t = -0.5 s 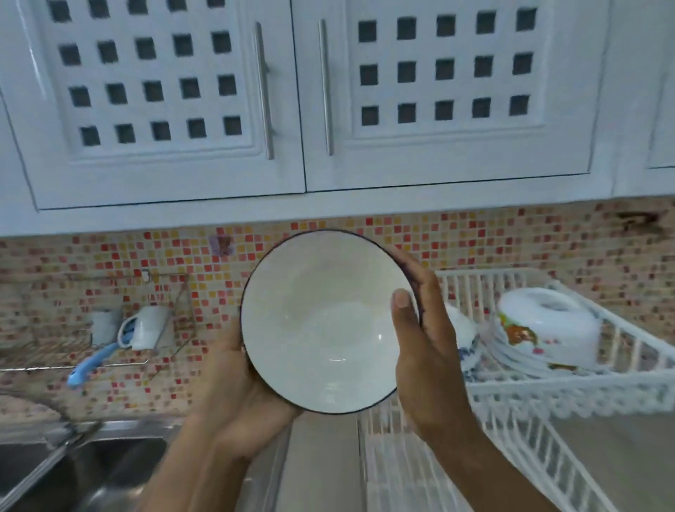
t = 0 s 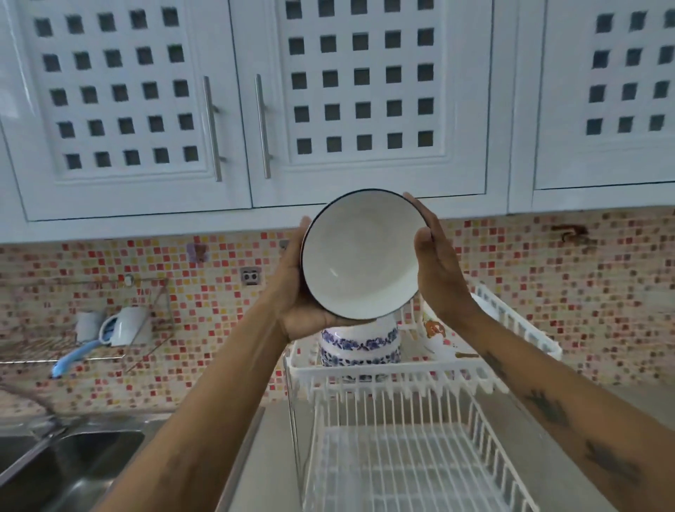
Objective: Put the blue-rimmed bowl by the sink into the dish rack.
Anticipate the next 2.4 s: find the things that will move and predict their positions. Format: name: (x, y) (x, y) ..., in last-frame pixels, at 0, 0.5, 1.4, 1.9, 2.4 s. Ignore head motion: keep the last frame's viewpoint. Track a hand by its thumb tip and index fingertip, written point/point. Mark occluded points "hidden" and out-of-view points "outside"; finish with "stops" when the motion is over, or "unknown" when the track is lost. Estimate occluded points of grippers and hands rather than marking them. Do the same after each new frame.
white bowl with blue rim and pattern: (365, 254) (366, 275) (362, 318) stops
left hand: (314, 221)/(367, 248) (374, 278)/(350, 260) (374, 345)/(333, 295) (348, 307)/(328, 304) (354, 301)/(333, 307)
right hand: (418, 223)/(398, 197) (392, 226)/(372, 267) (370, 299)/(367, 307) (373, 300)/(367, 308) (375, 296)/(373, 308)

